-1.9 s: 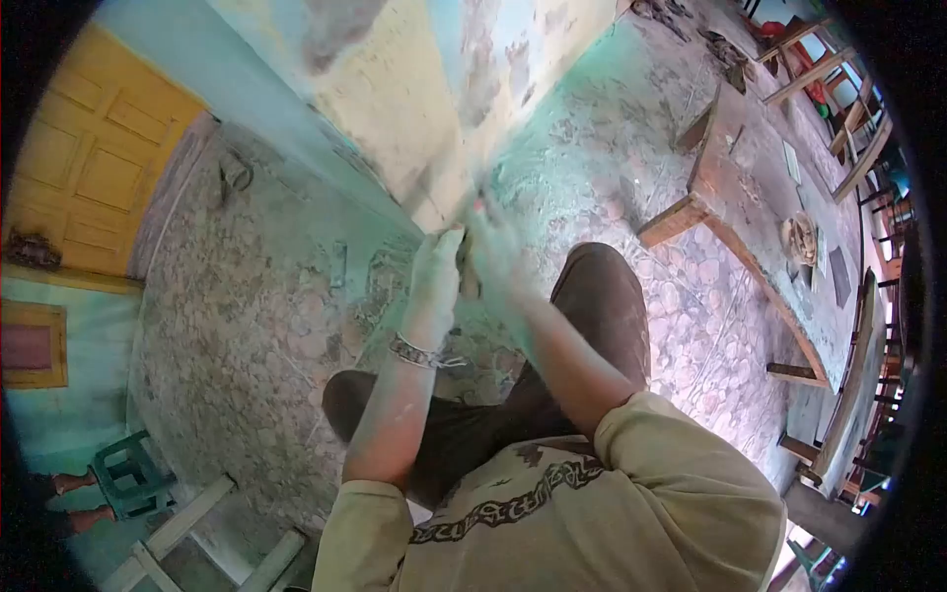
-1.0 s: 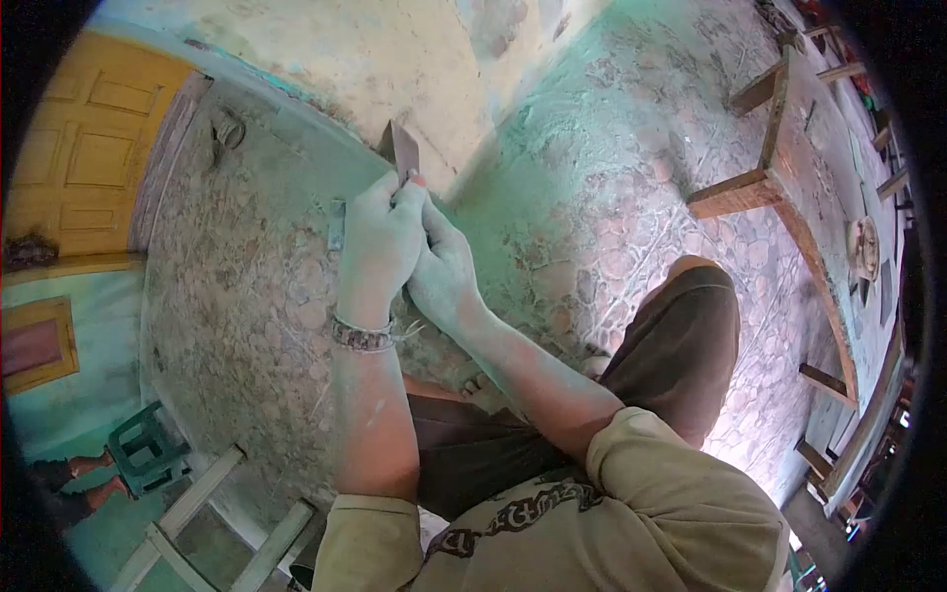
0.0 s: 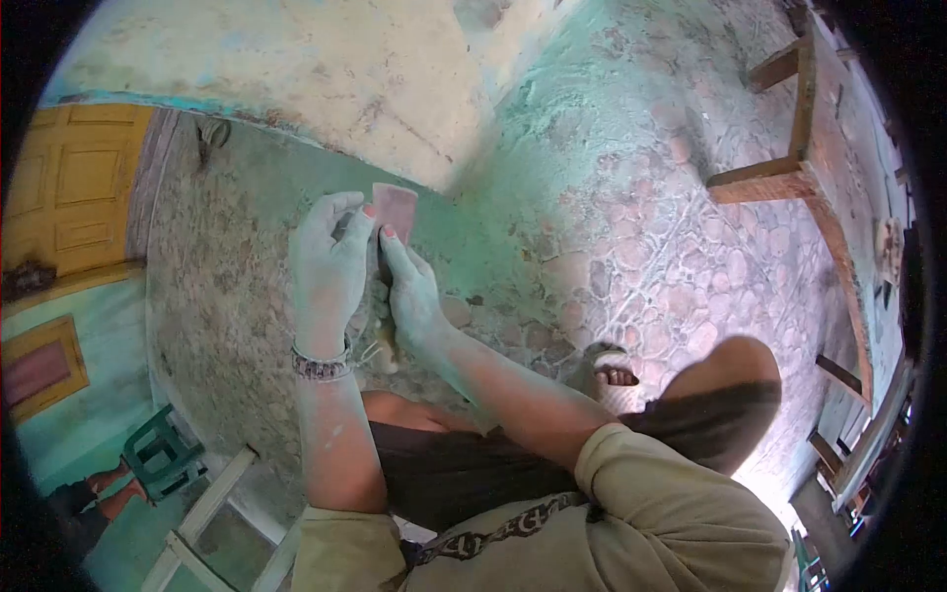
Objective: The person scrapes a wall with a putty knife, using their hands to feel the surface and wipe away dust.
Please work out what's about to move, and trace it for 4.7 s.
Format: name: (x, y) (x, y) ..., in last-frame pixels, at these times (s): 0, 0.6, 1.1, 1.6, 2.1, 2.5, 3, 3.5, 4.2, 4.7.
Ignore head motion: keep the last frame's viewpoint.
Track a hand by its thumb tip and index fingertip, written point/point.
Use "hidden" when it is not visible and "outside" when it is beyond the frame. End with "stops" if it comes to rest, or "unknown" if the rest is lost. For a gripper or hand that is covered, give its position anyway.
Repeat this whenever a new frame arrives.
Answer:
putty knife with wooden handle: (391, 231) (486, 167) (490, 178) (503, 180) (456, 167) (448, 176) (439, 163) (419, 159) (433, 165) (425, 160)
left hand: (369, 210)/(365, 201) (372, 158)/(359, 168) (362, 203)/(358, 203) (401, 172)/(385, 191) (448, 200)/(436, 200) (442, 178)/(453, 185) (422, 161)/(448, 186) (403, 164)/(427, 184) (419, 160)/(433, 182) (412, 162)/(427, 181)
right hand: (390, 229)/(367, 242) (486, 161)/(475, 189) (488, 172)/(483, 200) (495, 178)/(498, 205) (443, 175)/(455, 188) (441, 186)/(455, 194) (429, 171)/(447, 192) (410, 174)/(433, 185) stops

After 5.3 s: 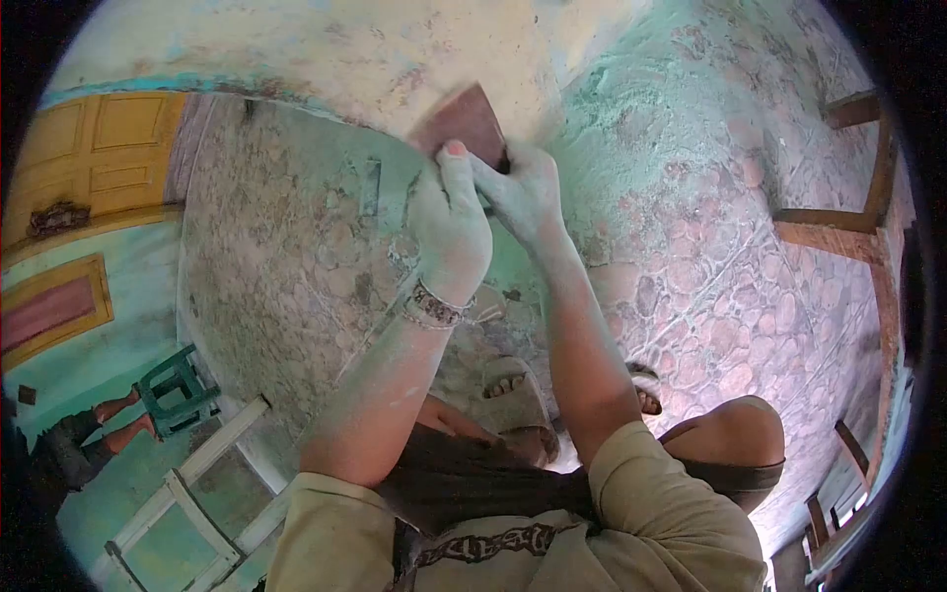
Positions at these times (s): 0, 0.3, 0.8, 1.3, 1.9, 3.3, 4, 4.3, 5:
putty knife with wooden handle: (471, 141) (472, 145) (467, 143) (467, 145) (468, 139) (461, 127) (429, 74) (422, 37) (360, 72)
left hand: (447, 144)/(465, 165) (452, 143)/(466, 171) (449, 146)/(471, 173) (450, 149)/(467, 173) (453, 143)/(474, 166) (479, 134)/(466, 130) (434, 135)/(451, 108) (405, 117)/(458, 98) (420, 359)/(385, 305)
right hand: (455, 158)/(478, 163) (453, 159)/(479, 163) (457, 161)/(480, 169) (451, 159)/(474, 168) (454, 161)/(474, 171) (445, 121)/(437, 168) (409, 44)/(416, 122) outside/(400, 87) outside

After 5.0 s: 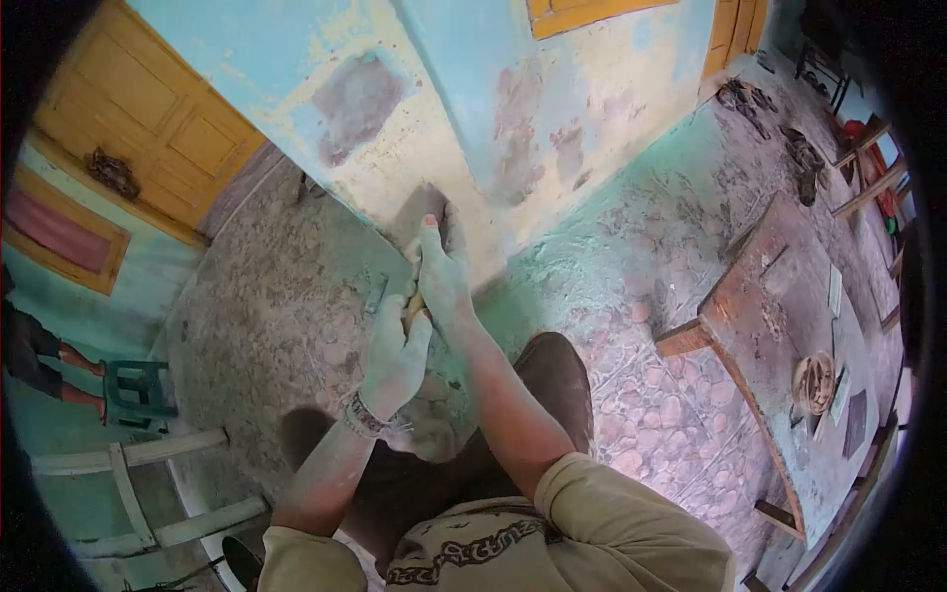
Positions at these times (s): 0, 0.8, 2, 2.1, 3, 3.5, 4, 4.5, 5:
putty knife with wooden handle: (425, 252) (390, 215) (386, 190) (388, 187) (395, 178) (387, 178) (390, 175) (404, 187) (391, 193)
left hand: (422, 316)/(414, 308) (380, 270)/(370, 247) (378, 246)/(374, 212) (382, 248)/(376, 215) (401, 233)/(379, 189) (400, 235)/(389, 200) (403, 231)/(395, 198) (420, 245)/(405, 211) (404, 251)/(393, 213)
right hand: (426, 218)/(447, 205) (405, 210)/(419, 168) (393, 167)/(404, 117) (397, 161)/(409, 111) (402, 150)/(415, 99) unknown

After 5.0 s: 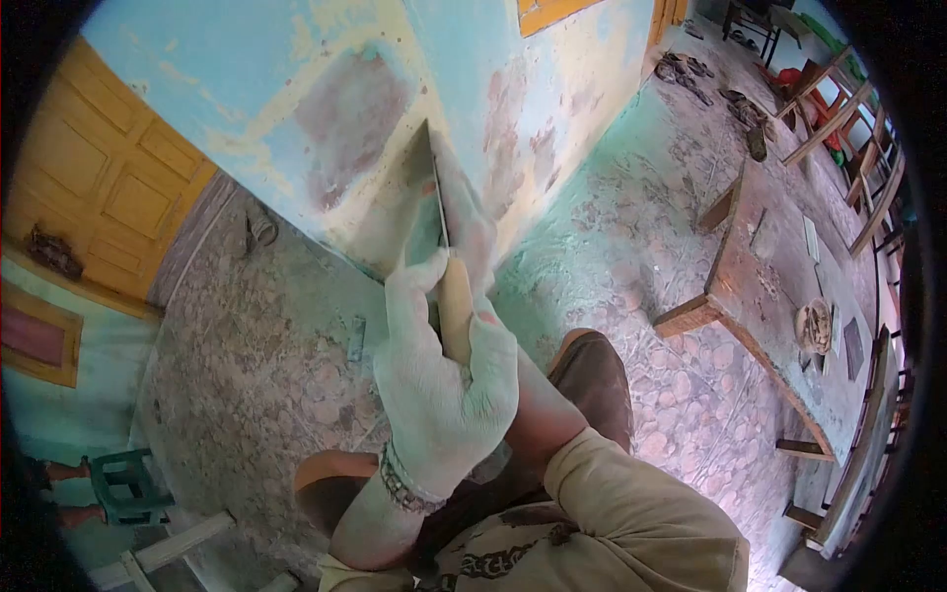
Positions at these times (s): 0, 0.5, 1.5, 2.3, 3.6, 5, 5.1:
putty knife with wooden handle: (445, 240) (444, 234) (455, 286) (424, 271) (370, 210) (367, 219) (356, 203)
left hand: (487, 319)/(449, 267) (493, 313)/(444, 264) (513, 383)/(451, 304) (403, 282)/(413, 296) (343, 213)/(393, 235) (342, 210)/(380, 236) (334, 212)/(375, 239)

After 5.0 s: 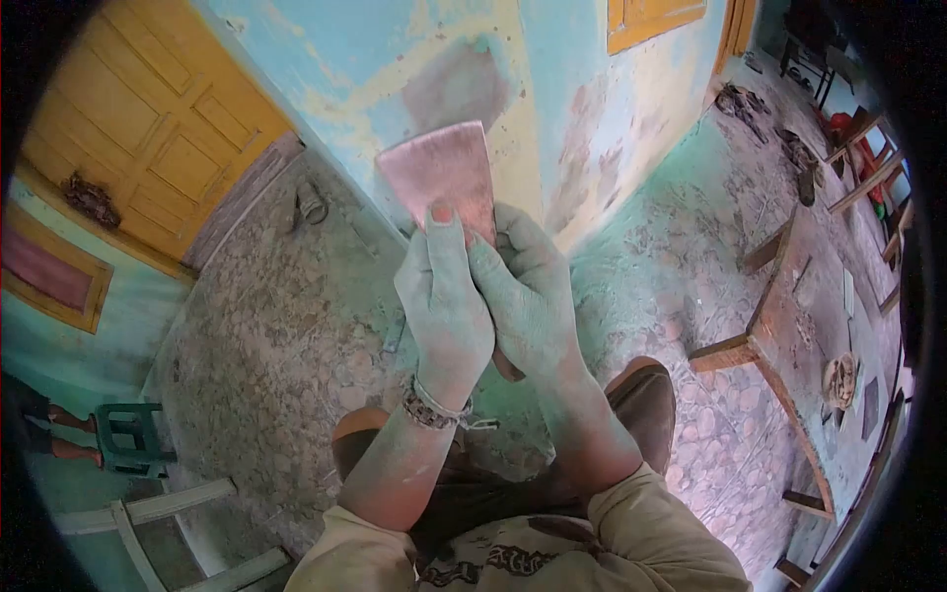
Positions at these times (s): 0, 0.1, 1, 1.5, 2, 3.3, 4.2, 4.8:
putty knife with wooden handle: (462, 215) (453, 197) (437, 204) (439, 214) (435, 208) (399, 132) (383, 125) (379, 127)
left hand: (442, 201)/(472, 235) (433, 202)/(468, 236) (408, 209)/(456, 248) (411, 210)/(455, 246) (403, 207)/(450, 246) (341, 126)/(415, 163) (339, 115)/(398, 163) (332, 113)/(395, 169)
right hand: (468, 232)/(460, 222) (463, 219)/(454, 206) (448, 233)/(443, 213) (449, 241)/(442, 223) (448, 234)/(440, 221) (409, 164)/(410, 153) (392, 146)/(388, 131) (393, 144)/(389, 136)

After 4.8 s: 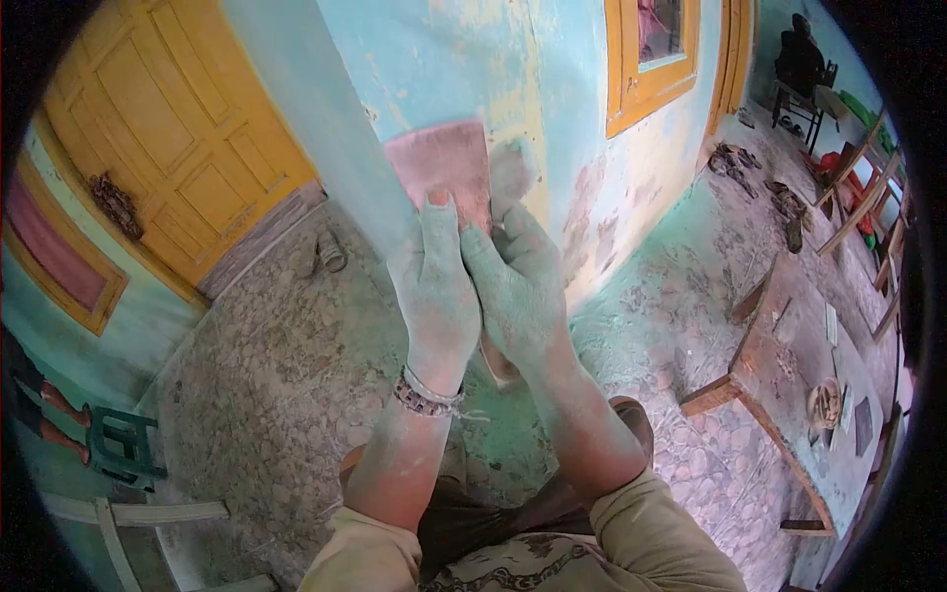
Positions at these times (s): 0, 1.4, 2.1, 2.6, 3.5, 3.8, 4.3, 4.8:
putty knife with wooden handle: (459, 206) (468, 210) (552, 336) (569, 387) (496, 307) (488, 306) (488, 250) (492, 238)
left hand: (436, 194)/(467, 233) (455, 203)/(485, 241) (325, 156)/(332, 162) (440, 232)/(367, 150) (411, 52)/outside (397, 50)/outside (366, 58)/(303, 23) (361, 62)/(317, 11)
right hand: (467, 218)/(458, 210) (475, 228)/(465, 222) (552, 350)/(545, 319) (578, 400)/(566, 365) (492, 327)/(524, 270) (479, 330)/(511, 274) (477, 276)/(505, 219) (488, 254)/(510, 196)

